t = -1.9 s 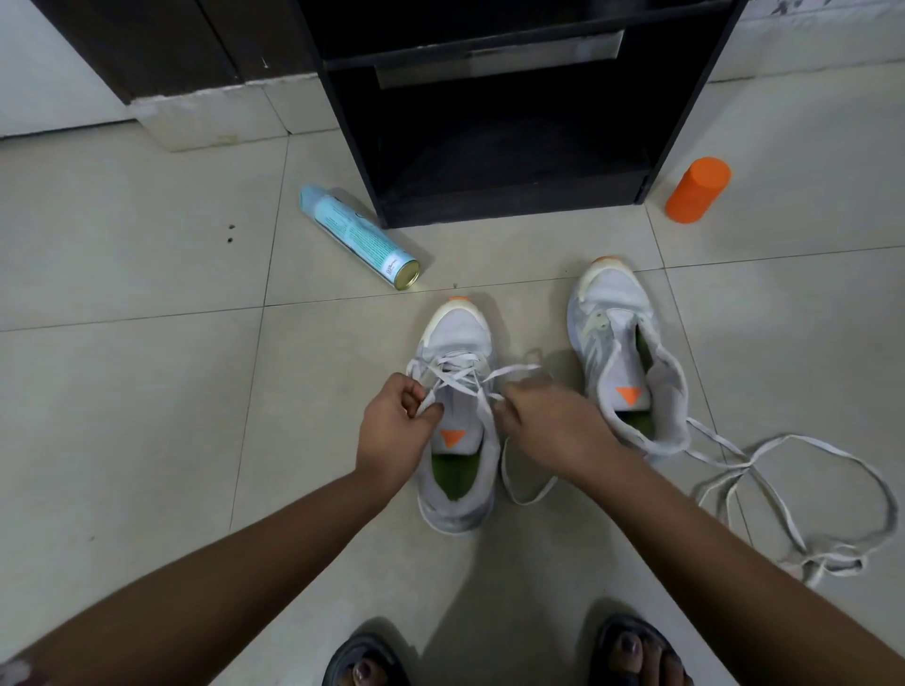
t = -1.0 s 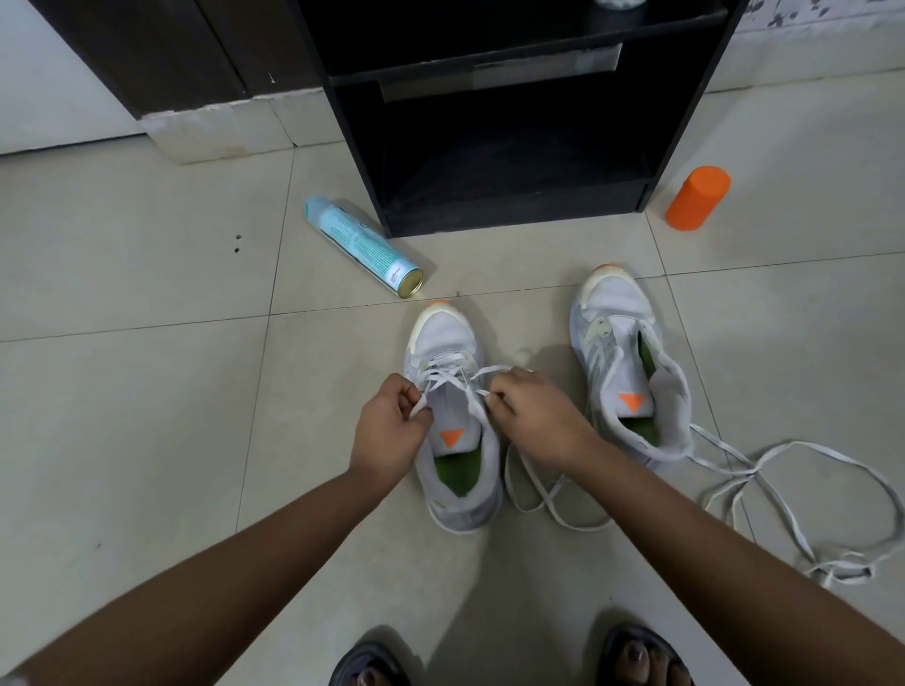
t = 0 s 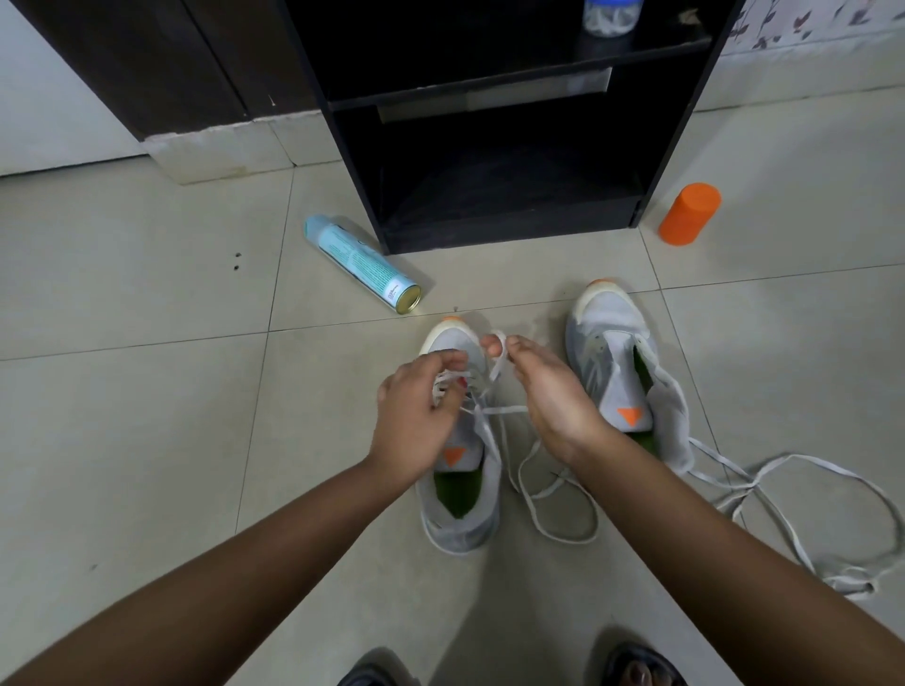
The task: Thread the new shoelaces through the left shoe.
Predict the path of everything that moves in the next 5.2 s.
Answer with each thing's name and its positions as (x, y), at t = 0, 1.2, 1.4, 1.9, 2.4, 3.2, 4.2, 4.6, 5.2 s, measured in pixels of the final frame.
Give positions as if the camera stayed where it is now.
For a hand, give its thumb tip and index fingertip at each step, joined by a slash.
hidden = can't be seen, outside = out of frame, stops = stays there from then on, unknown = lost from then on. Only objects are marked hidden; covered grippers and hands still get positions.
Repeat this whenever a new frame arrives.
white shoelace: (485, 392) (511, 421) (516, 411) (528, 417) (527, 437) (446, 398) stops
left hand: (462, 378)/(472, 360) (491, 404)/(494, 436) (497, 386)/(509, 395) (525, 411)/(523, 405) (493, 437)/(498, 427) (415, 424)/(425, 419) (400, 413)/(408, 411) (315, 411)/(301, 396) (304, 403)/(306, 393)
right hand: (505, 347)/(479, 354) (542, 352)/(525, 355) (515, 365)/(491, 364) (548, 357)/(526, 357) (535, 365)/(521, 357) (440, 419)/(442, 420) (475, 434)/(481, 417) (484, 450)/(495, 430) (491, 448)/(500, 431)

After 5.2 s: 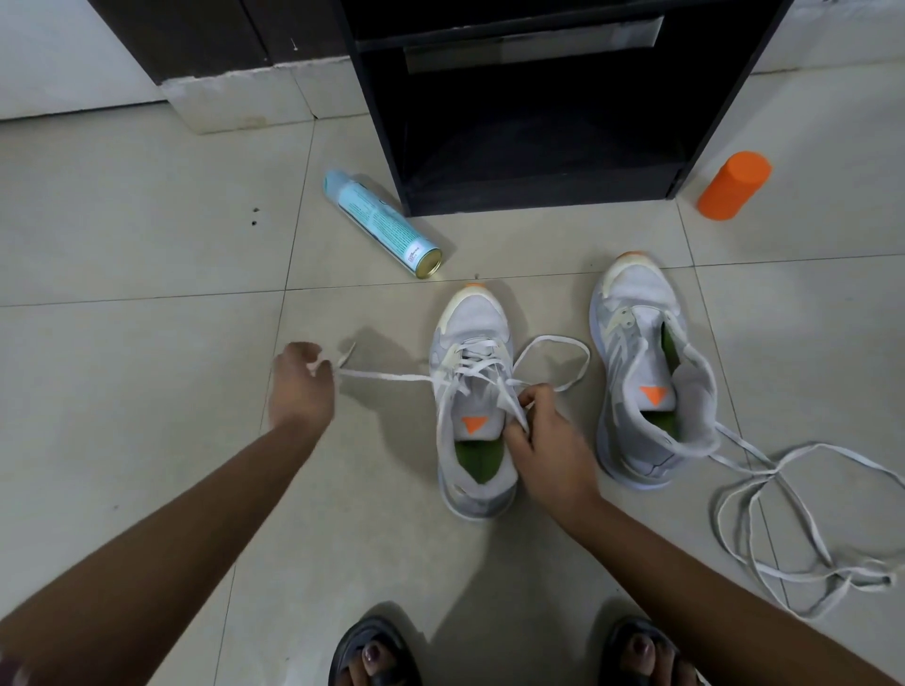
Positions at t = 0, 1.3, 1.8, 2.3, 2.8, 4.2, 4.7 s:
white shoelace: (467, 369) (476, 368) (471, 361) (478, 361) (472, 362) (487, 367) (495, 370)
left hand: (319, 364)/(321, 353) (428, 365)/(439, 370) (464, 366)/(469, 383) (457, 350)/(473, 328) (346, 342)/(363, 350) (492, 400)/(481, 410) (495, 402)/(486, 392)
right hand: (507, 419)/(517, 403) (529, 370)/(521, 397) (485, 370)/(489, 377) (512, 363)/(524, 381) (553, 366)/(546, 387) (509, 402)/(501, 387) (518, 397)/(516, 400)

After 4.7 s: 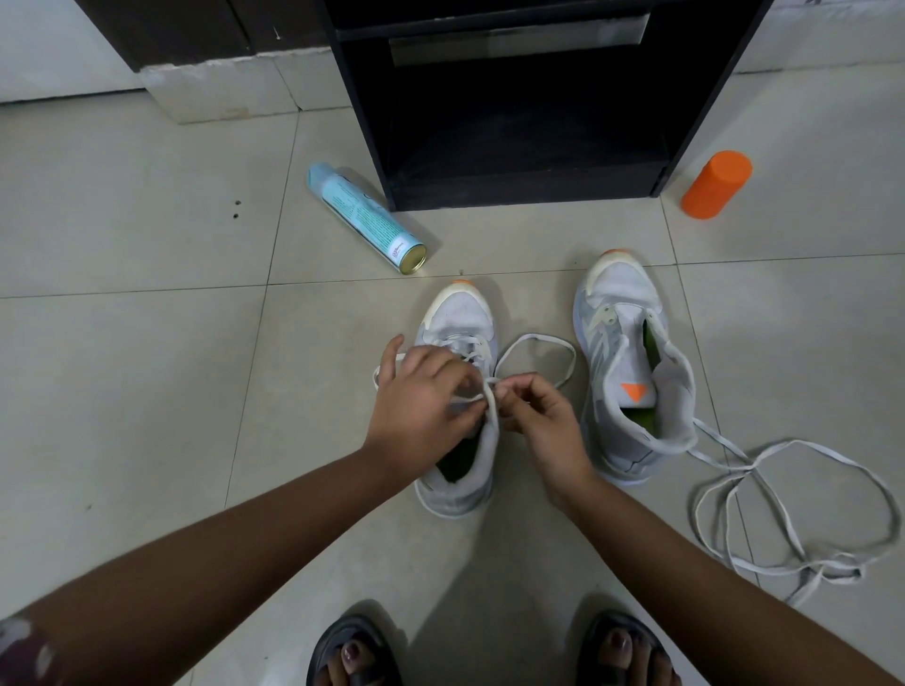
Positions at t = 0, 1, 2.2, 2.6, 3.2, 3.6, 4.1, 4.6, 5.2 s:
white sneaker with orange logo: (458, 400) (450, 402) (458, 402) (458, 402) (462, 403) (462, 403) (460, 405) (458, 404) (435, 404)
white shoelace: (477, 366) (471, 375) (478, 378) (477, 379) (503, 388) (495, 394) (462, 367) (458, 368) (443, 384)
left hand: (476, 398)/(468, 389) (414, 405)/(404, 406) (428, 407)/(419, 402) (431, 397)/(423, 387) (506, 391)/(509, 421) (492, 419)/(490, 420) (419, 391)/(431, 396) (417, 392)/(432, 398) (332, 379)/(342, 377)
right hand: (500, 394)/(498, 397) (546, 347)/(554, 366) (521, 397)/(535, 408) (532, 350)/(527, 345) (532, 349)/(510, 352) (563, 332)/(554, 326) (462, 381)/(461, 385) (448, 398)/(443, 398) (500, 413)/(512, 416)

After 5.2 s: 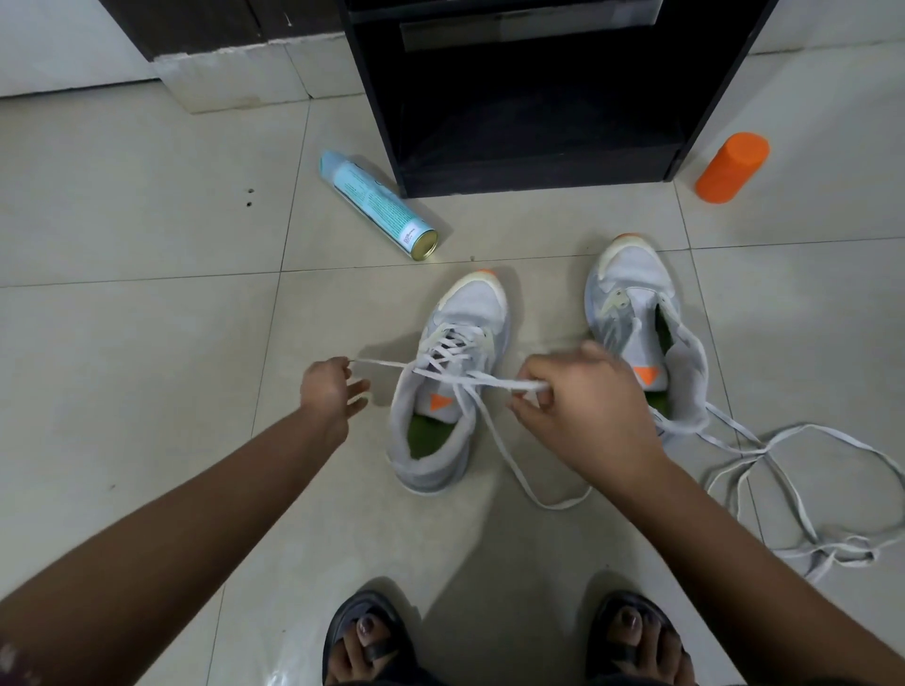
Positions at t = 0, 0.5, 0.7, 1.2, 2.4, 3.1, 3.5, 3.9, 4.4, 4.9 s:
white shoelace: (455, 366) (459, 367) (461, 366) (460, 364) (465, 365) (467, 362) (466, 360) (456, 339) (439, 340) (421, 338)
left hand: (346, 363)/(355, 360) (418, 370)/(432, 367) (338, 358)/(348, 349) (417, 380)/(426, 375) (415, 379)/(424, 379) (423, 371)/(441, 371) (395, 301)/(421, 320) (355, 120)/(396, 156) outside outside
right hand: (512, 392)/(524, 396) (455, 427)/(495, 459) (482, 421)/(503, 454) (483, 417)/(504, 455) (496, 421)/(517, 458) (515, 370)/(505, 376) (521, 325)/(499, 341) (499, 154)/(472, 196) outside outside

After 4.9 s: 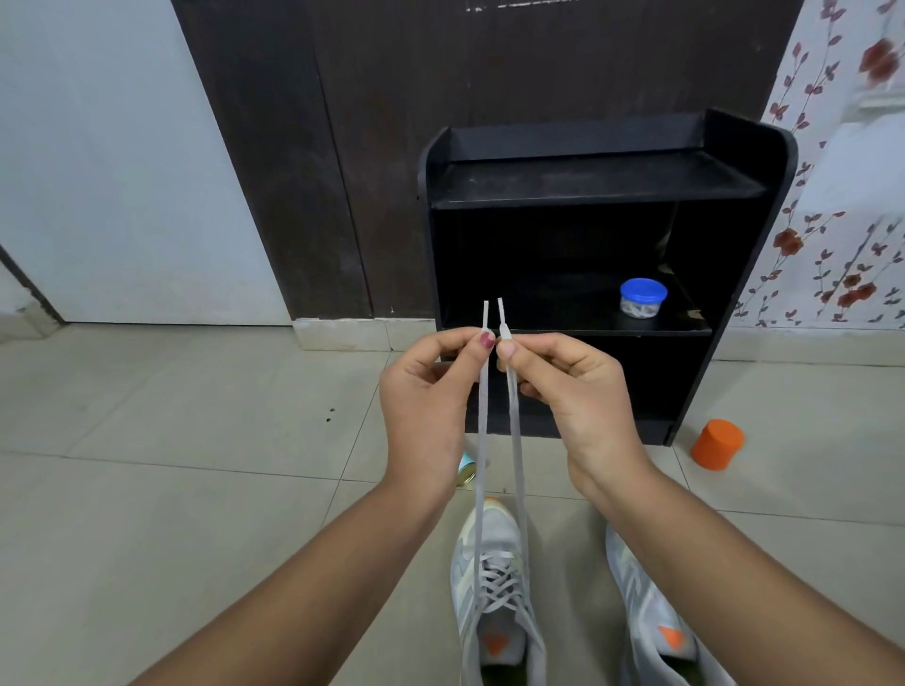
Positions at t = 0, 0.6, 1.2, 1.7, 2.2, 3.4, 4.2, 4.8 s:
white shoelace: (498, 566) (498, 577) (500, 581) (500, 573) (497, 579) (501, 598) (500, 588) (502, 584)
left hand: (487, 337)/(493, 331) (430, 403)/(427, 404) (478, 577)/(491, 586) (484, 557)/(480, 566) (473, 546)/(474, 570) (455, 601)/(451, 609) (486, 576)/(504, 583) (504, 575)/(501, 573)
right hand: (505, 349)/(497, 339) (520, 416)/(511, 424) (542, 574)/(524, 580) (512, 596)/(500, 595) (507, 566)/(505, 582) (556, 603)/(561, 611) (513, 582)/(497, 573) (508, 588)/(509, 564)

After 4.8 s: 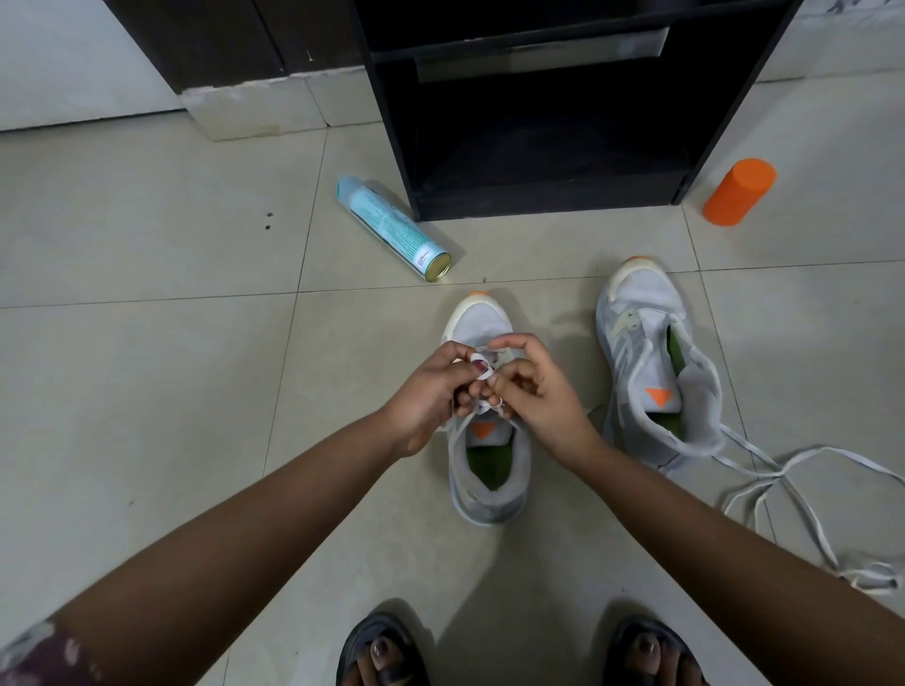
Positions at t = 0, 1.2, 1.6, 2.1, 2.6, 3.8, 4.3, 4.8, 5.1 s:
white sneaker with orange logo: (485, 413) (485, 413) (485, 413) (485, 413) (485, 413) (480, 407) (444, 406) (332, 369) (322, 349)
white shoelace: (482, 373) (499, 385) (491, 397) (490, 400) (490, 401) (468, 395) stops
left hand: (484, 365)/(479, 364) (473, 381)/(470, 376) (477, 378)/(469, 376) (449, 388)/(450, 391) (438, 381)/(428, 395) (446, 414)/(426, 365) (405, 395)/(417, 365) (295, 369)/(302, 343) (382, 381)/(384, 329)
right hand: (489, 377)/(488, 354) (503, 360)/(503, 373) (499, 383)/(501, 415) (518, 383)/(520, 392) (528, 395)/(522, 406) (519, 424)/(532, 362) (474, 429)/(484, 401) (487, 425)/(477, 422) (543, 392)/(531, 384)

